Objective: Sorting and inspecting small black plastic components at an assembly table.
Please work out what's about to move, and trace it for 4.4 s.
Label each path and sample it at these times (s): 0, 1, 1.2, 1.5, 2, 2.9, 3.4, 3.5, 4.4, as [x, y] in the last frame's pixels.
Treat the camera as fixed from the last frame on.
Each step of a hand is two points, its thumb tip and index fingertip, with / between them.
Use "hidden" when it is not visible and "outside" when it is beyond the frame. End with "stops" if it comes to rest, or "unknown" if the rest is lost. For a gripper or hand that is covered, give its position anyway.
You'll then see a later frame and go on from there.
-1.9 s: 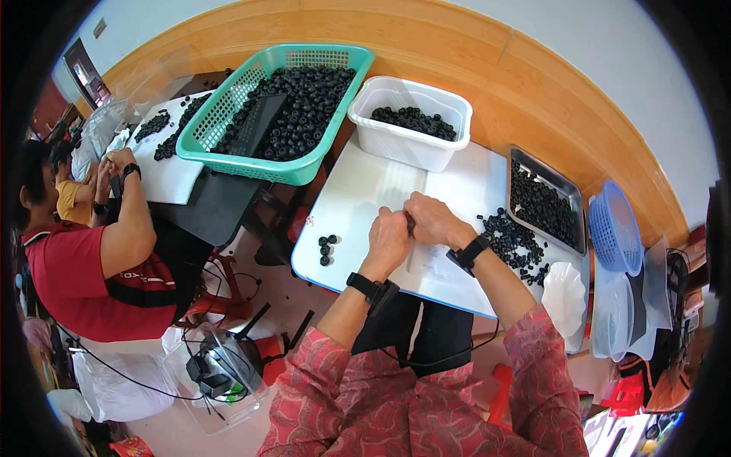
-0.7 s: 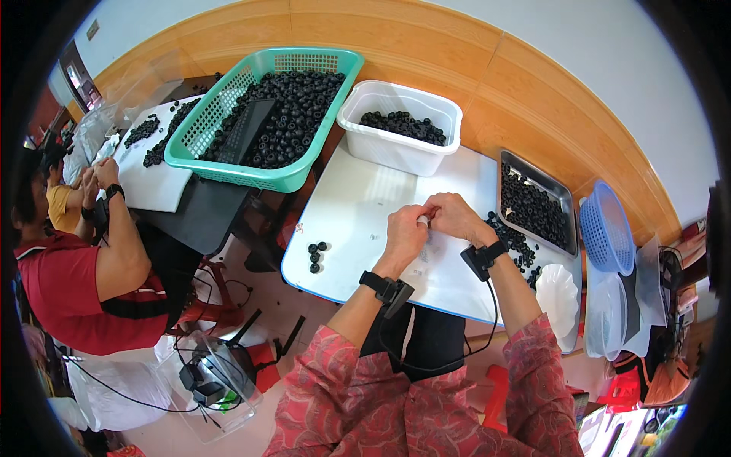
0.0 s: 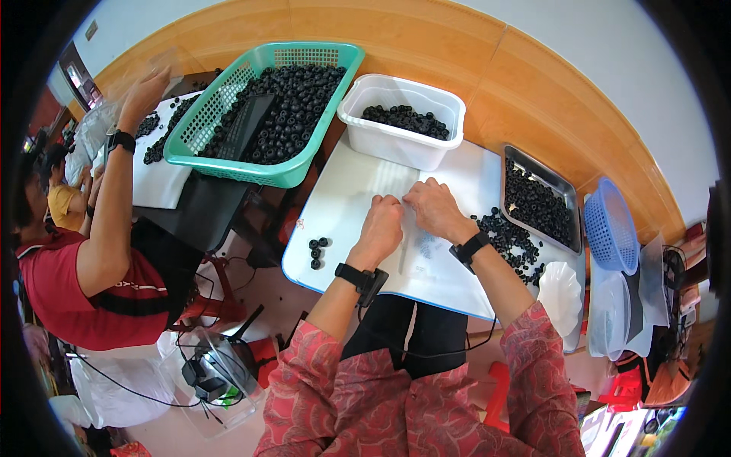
left hand: [386, 223]/[401, 212] [370, 234]/[374, 231] [392, 239]/[397, 235] [422, 256]/[427, 252] [382, 250]/[391, 239] [401, 253]/[405, 243] [410, 242]/[424, 225] [410, 242]/[425, 224] [450, 288]/[460, 278]
right hand: [419, 206]/[410, 206] [406, 199]/[402, 198] [415, 195]/[411, 193] [439, 205]/[436, 205] [444, 211]/[439, 211] [462, 300]/[460, 295] [530, 319]/[520, 313] [544, 322]/[530, 316] [546, 320]/[532, 317]

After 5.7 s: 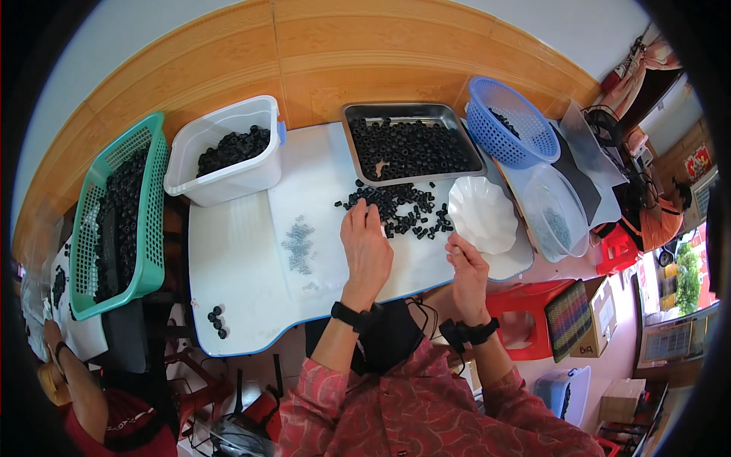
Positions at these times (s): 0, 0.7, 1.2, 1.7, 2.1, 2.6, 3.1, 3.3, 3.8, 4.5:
pile of small black plastic cylinders: [395, 208] [403, 208] [399, 210] [398, 214] [387, 223] [380, 227] [382, 232] [381, 232] [385, 225] [380, 225]
left hand: [376, 236]/[374, 207] [373, 205]/[370, 186] [375, 197]/[373, 181] [376, 192]/[375, 175] [374, 193]/[372, 180] [361, 198]/[368, 179] [364, 193]/[371, 176] [362, 196]/[369, 179] [354, 206]/[364, 190] [343, 198]/[346, 181]
right hand: [457, 248]/[453, 237] [435, 225]/[450, 206] [415, 211]/[424, 192] [403, 192]/[412, 175] [385, 209]/[380, 193] [377, 210]/[376, 187] [368, 209]/[362, 188] [364, 215]/[355, 200] [431, 219]/[416, 201] [418, 237]/[412, 218]

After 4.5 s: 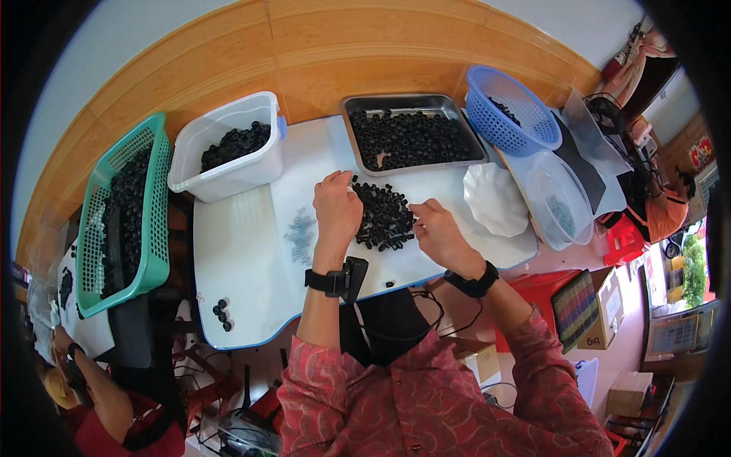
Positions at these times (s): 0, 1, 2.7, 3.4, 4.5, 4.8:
white scalloped dish: [496, 199] [496, 199] [487, 193] [483, 189] [439, 200] [434, 209]
handful of round black plastic caps: hidden [428, 135] [485, 187] hidden [440, 199] [428, 204]
left hand: [344, 189]/[347, 172] [386, 278]/[388, 272] [384, 277]/[390, 265] [382, 278]/[390, 264] [385, 278]/[391, 263] [397, 275]/[393, 260]
right hand: [420, 226]/[413, 208] [403, 154]/[415, 123] [480, 193]/[479, 184] [473, 190]/[472, 187] [419, 226]/[420, 221] [405, 185]/[418, 186]

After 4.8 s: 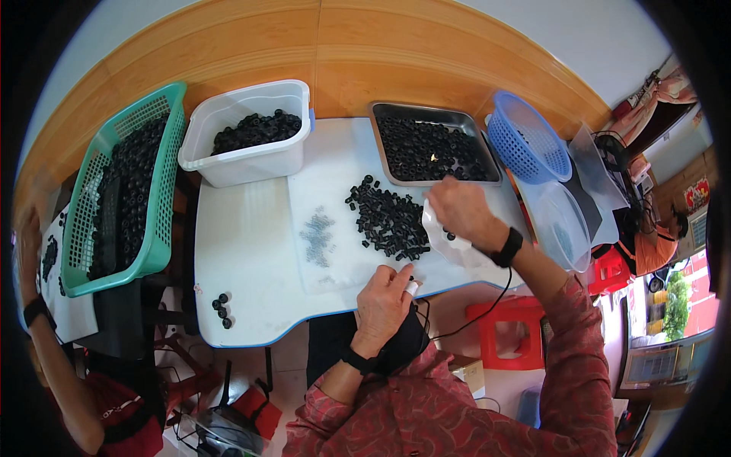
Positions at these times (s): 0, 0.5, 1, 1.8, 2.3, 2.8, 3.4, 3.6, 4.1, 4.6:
handful of round black plastic caps: hidden hidden [427, 151] [419, 145] [413, 151] [415, 149] [421, 144] [420, 142] [456, 200] [457, 223]
right hand: [428, 196]/[439, 199] [411, 167]/[413, 141] [412, 159]/[418, 144] [404, 147]/[409, 138] [399, 163]/[401, 145] [405, 154]/[408, 141] [416, 148]/[414, 135] [419, 146]/[419, 134] [454, 200]/[454, 190] [465, 208]/[461, 201]

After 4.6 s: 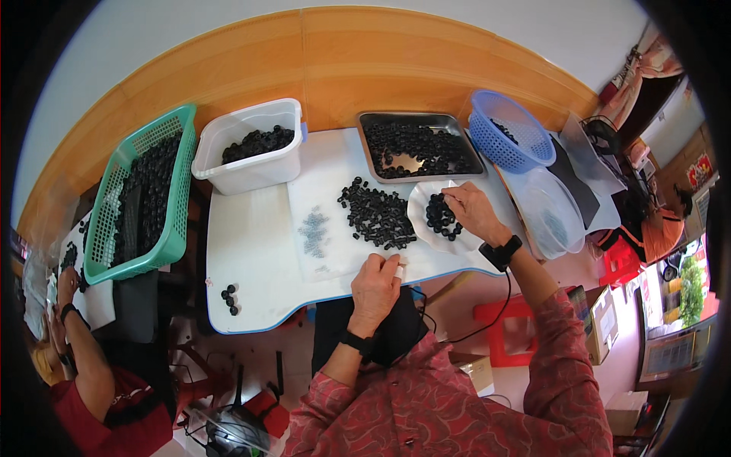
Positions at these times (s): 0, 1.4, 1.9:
left hand: [394, 274]/[397, 257] [387, 271]/[390, 263] [387, 251]/[393, 239]
right hand: [450, 200]/[446, 194] [422, 286]/[420, 279] [418, 277]/[416, 268]

